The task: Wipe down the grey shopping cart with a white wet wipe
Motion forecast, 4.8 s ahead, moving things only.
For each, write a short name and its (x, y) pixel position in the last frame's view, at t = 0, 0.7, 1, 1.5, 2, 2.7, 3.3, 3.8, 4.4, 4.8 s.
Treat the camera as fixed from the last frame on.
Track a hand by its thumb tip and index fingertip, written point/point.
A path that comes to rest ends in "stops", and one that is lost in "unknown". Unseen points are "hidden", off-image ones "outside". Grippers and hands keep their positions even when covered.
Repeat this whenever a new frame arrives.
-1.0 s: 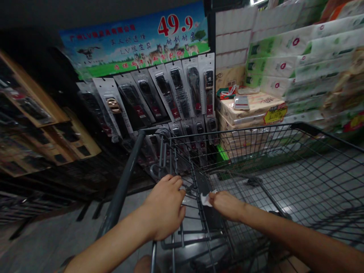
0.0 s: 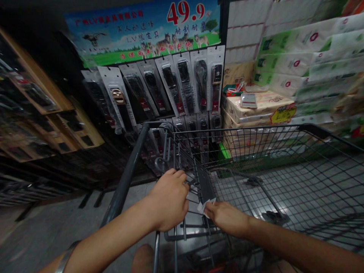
white wet wipe: (205, 206) (212, 189) (205, 169) (199, 168) (203, 169) (203, 179) (213, 205) (206, 187) (211, 203) (214, 176)
right hand: (211, 216)/(208, 218) (224, 193)/(219, 196) (210, 174)/(205, 171) (198, 171)/(194, 171) (203, 173)/(203, 172) (204, 184)/(201, 183) (216, 206)/(211, 204) (204, 193)/(200, 194) (215, 210)/(208, 208) (217, 183)/(212, 183)

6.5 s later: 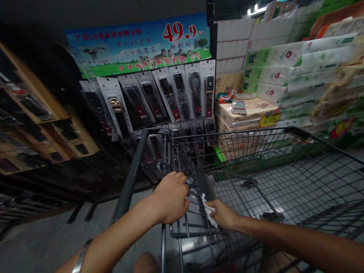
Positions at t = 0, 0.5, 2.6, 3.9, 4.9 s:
white wet wipe: (209, 211) (223, 226) (199, 188) hidden hidden
left hand: (192, 200)/(186, 196) (192, 201)/(185, 197) (180, 198)/(184, 190) (179, 198)/(184, 189) (178, 205)/(179, 195)
right hand: (212, 216)/(201, 207) (227, 222)/(223, 226) (203, 190)/(198, 192) unknown

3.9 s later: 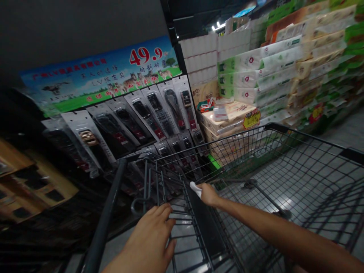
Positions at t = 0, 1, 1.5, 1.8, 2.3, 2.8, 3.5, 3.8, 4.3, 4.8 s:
white wet wipe: hidden hidden (178, 183) (179, 183) (181, 176) (183, 179) (169, 174) (172, 175) (181, 171) (182, 180)
left hand: (171, 242)/(177, 225) (172, 251)/(173, 234) (157, 184)/(152, 171) (152, 181)/(154, 174) (153, 180)/(155, 173) (155, 183)/(156, 173) (156, 184)/(156, 173) (156, 184)/(157, 172) (154, 181)/(157, 172) (155, 178)/(157, 171)

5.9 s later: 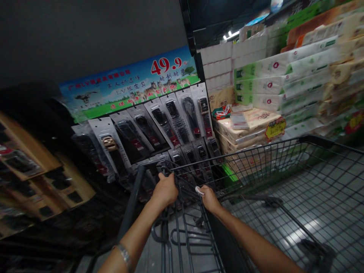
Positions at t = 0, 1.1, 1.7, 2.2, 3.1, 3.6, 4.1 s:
white wet wipe: (199, 191) (183, 166) (193, 161) (188, 174) (184, 175) (197, 183) (211, 185)
left hand: (171, 187)/(174, 176) (174, 190)/(175, 180) stops
right hand: (200, 191)/(196, 195) (186, 172)/(179, 166) (198, 167)/(189, 163) (192, 177)/(188, 175) (188, 175)/(187, 177) (205, 184)/(201, 186) (210, 182)/(211, 182)

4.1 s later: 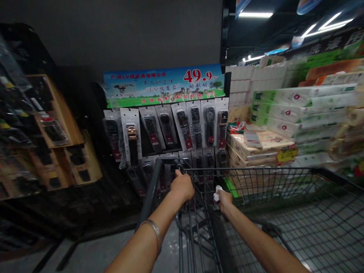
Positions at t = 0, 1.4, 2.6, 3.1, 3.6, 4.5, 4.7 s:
white wet wipe: (217, 193) (205, 179) (210, 177) (224, 184) (222, 199) (208, 172) (209, 174)
right hand: (217, 190)/(218, 190) (210, 183)/(207, 182) (218, 184)/(209, 180) (232, 189)/(224, 187) (221, 198)/(224, 198) (207, 178)/(203, 175) (209, 180)/(204, 177)

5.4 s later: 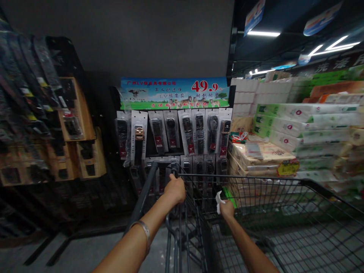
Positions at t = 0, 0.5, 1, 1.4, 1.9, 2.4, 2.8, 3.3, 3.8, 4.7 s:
white wet wipe: (219, 201) (207, 185) (211, 160) (208, 174) (232, 175) (235, 174) (212, 174) (228, 175) (219, 184) (222, 185)
right hand: (220, 204)/(220, 203) (209, 184)/(212, 181) (211, 163)/(209, 161) (208, 183)/(200, 171) (234, 186)/(225, 172) (234, 183)/(228, 172) (210, 181)/(205, 171) (230, 184)/(222, 174) (223, 188)/(217, 181) (226, 195)/(218, 182)

